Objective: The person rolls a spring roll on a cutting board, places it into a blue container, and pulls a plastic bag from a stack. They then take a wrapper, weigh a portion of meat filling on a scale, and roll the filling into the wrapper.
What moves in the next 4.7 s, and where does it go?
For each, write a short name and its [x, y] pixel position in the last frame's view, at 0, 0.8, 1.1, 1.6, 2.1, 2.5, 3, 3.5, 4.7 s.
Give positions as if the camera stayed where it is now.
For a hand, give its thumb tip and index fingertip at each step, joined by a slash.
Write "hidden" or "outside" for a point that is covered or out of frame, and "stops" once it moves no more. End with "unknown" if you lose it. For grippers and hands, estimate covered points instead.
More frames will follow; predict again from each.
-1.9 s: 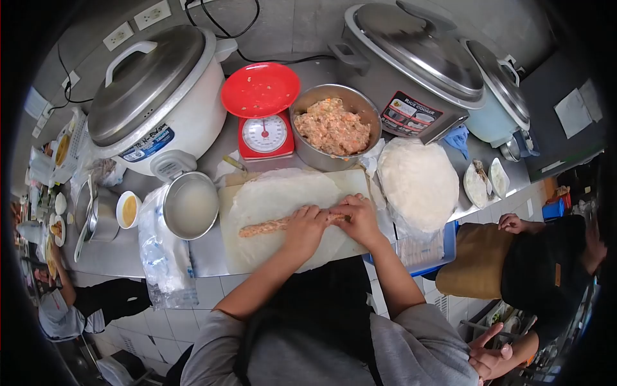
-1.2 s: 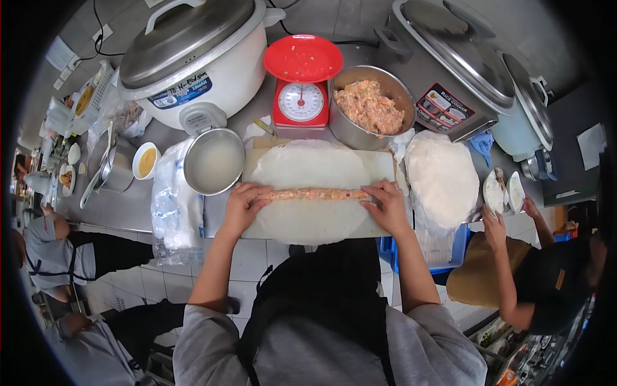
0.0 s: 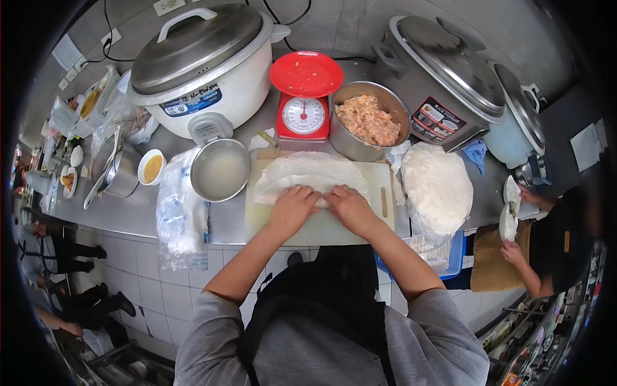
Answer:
spring roll (wrapper with meat filling): [312, 193] [309, 201] [308, 203] [310, 204] [317, 207] [317, 208] stops
left hand: [315, 211]/[319, 196] [290, 218]/[292, 206] [285, 192]/[286, 185] [283, 183]/[286, 178] [321, 189]/[330, 179] [323, 188]/[330, 180] [323, 177]/[330, 175] [320, 167]/[329, 172] [317, 209]/[323, 177]
right hand: [332, 211]/[328, 200] [308, 216]/[307, 211] [297, 220]/[292, 212] [275, 226]/[271, 211] [334, 220]/[330, 207] [352, 223]/[350, 209] [318, 224]/[316, 211] [294, 226]/[292, 213] [346, 224]/[346, 210]

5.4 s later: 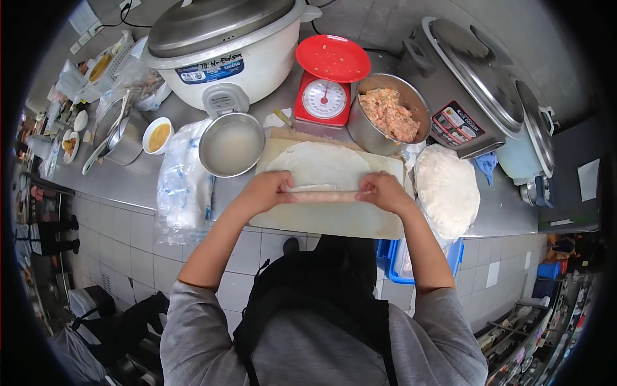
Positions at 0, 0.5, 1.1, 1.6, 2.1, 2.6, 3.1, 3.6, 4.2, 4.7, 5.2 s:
spring roll (wrapper with meat filling): [325, 194] [321, 189] [320, 163] [330, 206] [328, 196] [312, 199] [326, 197] [326, 198] [326, 197] [332, 162] [325, 165]
left hand: [292, 202]/[289, 188] [317, 218]/[314, 185] [311, 177]/[317, 156] [304, 212]/[313, 204] [323, 207]/[327, 191] [322, 199]/[322, 185] [308, 208]/[310, 188] [307, 207]/[303, 181] [332, 229]/[332, 196] [336, 182]/[340, 136] [323, 214]/[321, 196]
right hand: [360, 201]/[363, 188] [330, 219]/[333, 188] [330, 181]/[329, 155] [353, 212]/[355, 206] [338, 205]/[335, 189] [231, 181]/[232, 165] [322, 204]/[329, 186] [316, 204]/[321, 185] [375, 195]/[384, 178] [355, 181]/[363, 154] [319, 173]/[319, 158]

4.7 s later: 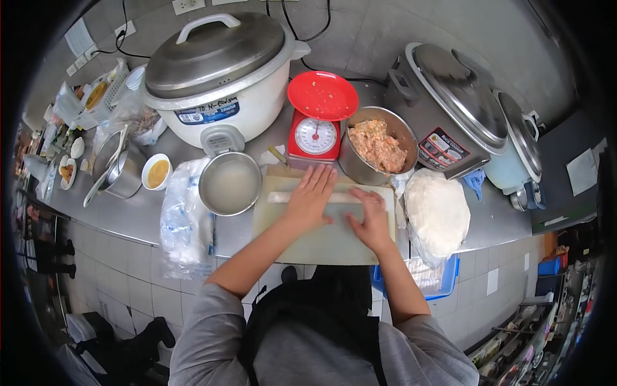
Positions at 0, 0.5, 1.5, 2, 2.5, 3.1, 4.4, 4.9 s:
spring roll (wrapper with meat filling): [326, 198] [320, 200] [331, 241] [332, 234] [341, 245] [329, 210] [323, 210] [323, 214]
left hand: [331, 215]/[333, 173] [321, 246]/[317, 230] [360, 247]/[344, 238] [363, 243]/[341, 241] [370, 264]/[360, 256] [358, 205]/[348, 211] [344, 217]/[336, 214] [350, 224]/[332, 223]
right hand: [349, 214]/[355, 189] [314, 208]/[313, 194] [332, 278]/[334, 243] [371, 265]/[338, 233] [374, 269]/[340, 246] [350, 227]/[340, 199] [324, 245]/[327, 215] [352, 234]/[334, 213]

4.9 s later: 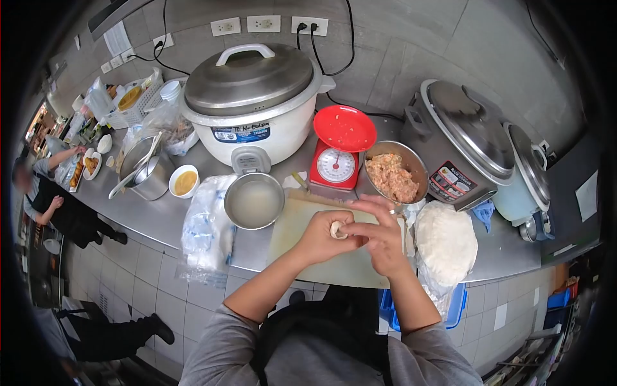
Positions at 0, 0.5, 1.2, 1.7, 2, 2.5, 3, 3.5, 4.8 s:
spring roll (wrapper with meat filling): [338, 230] [338, 236] [337, 232] [337, 230] [343, 242] [345, 242] [343, 242] [346, 245] [405, 295]
left hand: [361, 242]/[345, 240] [362, 246]/[354, 243] [362, 239]/[350, 238] [335, 206]/[322, 194] [302, 241]/[299, 222] [309, 228]/[305, 209] [307, 228]/[309, 207] [316, 222]/[312, 207] [435, 318]/[438, 317]
right hand: [362, 246]/[348, 229] [347, 247]/[338, 236] [336, 253]/[339, 237] [351, 264]/[353, 234] [365, 265]/[364, 250] [370, 259]/[366, 250] [361, 259]/[360, 244] [342, 247]/[343, 242] [403, 294]/[405, 291]

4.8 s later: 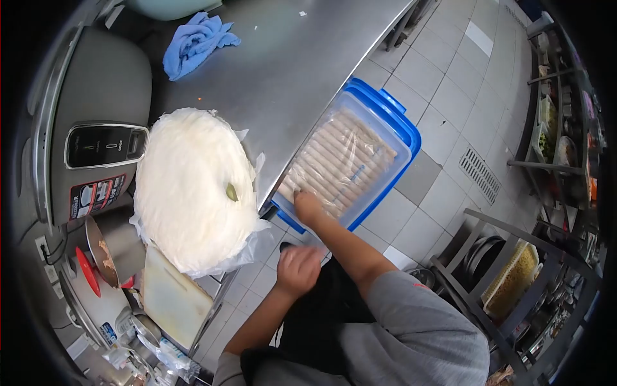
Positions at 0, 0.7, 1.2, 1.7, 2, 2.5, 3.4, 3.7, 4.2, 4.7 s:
spring roll (wrapper with meat filling): [302, 200] [309, 209] [286, 248] hidden hidden hidden hidden hidden hidden hidden
round spring roll wrapper: hidden hidden hidden [155, 226] [159, 222] [72, 255] [173, 303] stops
left hand: [315, 256]/[317, 250] [292, 194]/[293, 189] [269, 302]/[271, 292] [186, 348]/[178, 349] [177, 352]/[172, 353] [168, 348]/[161, 346] [168, 324]/[154, 317] [167, 325]/[157, 320] [131, 303]/[123, 293] [113, 280]/[110, 267]
right hand: [296, 205]/[296, 198] [319, 216]/[319, 214] [308, 191]/[305, 183] [178, 271]/[160, 259] [174, 259]/[160, 248] [45, 274]/[47, 263] [174, 293]/[162, 287] [183, 305]/[173, 299] [101, 273]/[97, 266] [102, 242]/[105, 235]

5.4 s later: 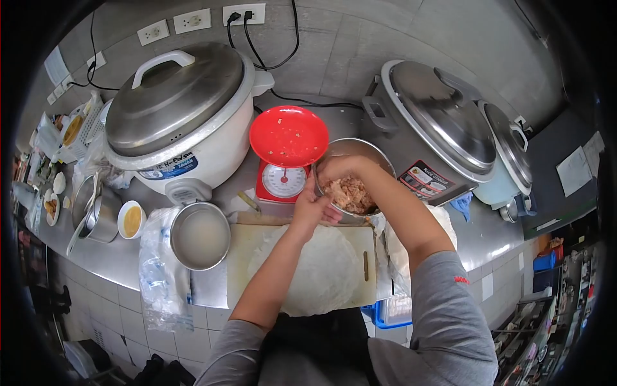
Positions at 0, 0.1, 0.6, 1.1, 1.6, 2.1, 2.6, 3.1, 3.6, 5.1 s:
portion of minced meat filling: hidden hidden hidden [358, 167] [335, 184] [332, 167] [333, 184] [339, 195] [324, 130] [289, 132]
left hand: [333, 195]/[314, 169] [331, 195]/[313, 169] [333, 195]/[313, 169] [332, 194]/[313, 169] [332, 194]/[313, 169] [332, 194]/[313, 170] [332, 193]/[312, 170] [331, 192]/[311, 171] [299, 249]/[282, 222] [264, 279]/[252, 259]
right hand: [322, 183]/[320, 182] [331, 193]/[330, 190] [359, 189]/[354, 172] [358, 193]/[351, 173] [347, 199]/[334, 177] [336, 179]/[331, 163] [343, 205]/[329, 197] [352, 212]/[331, 200] [328, 148]/[314, 125] [297, 101]/[298, 90]

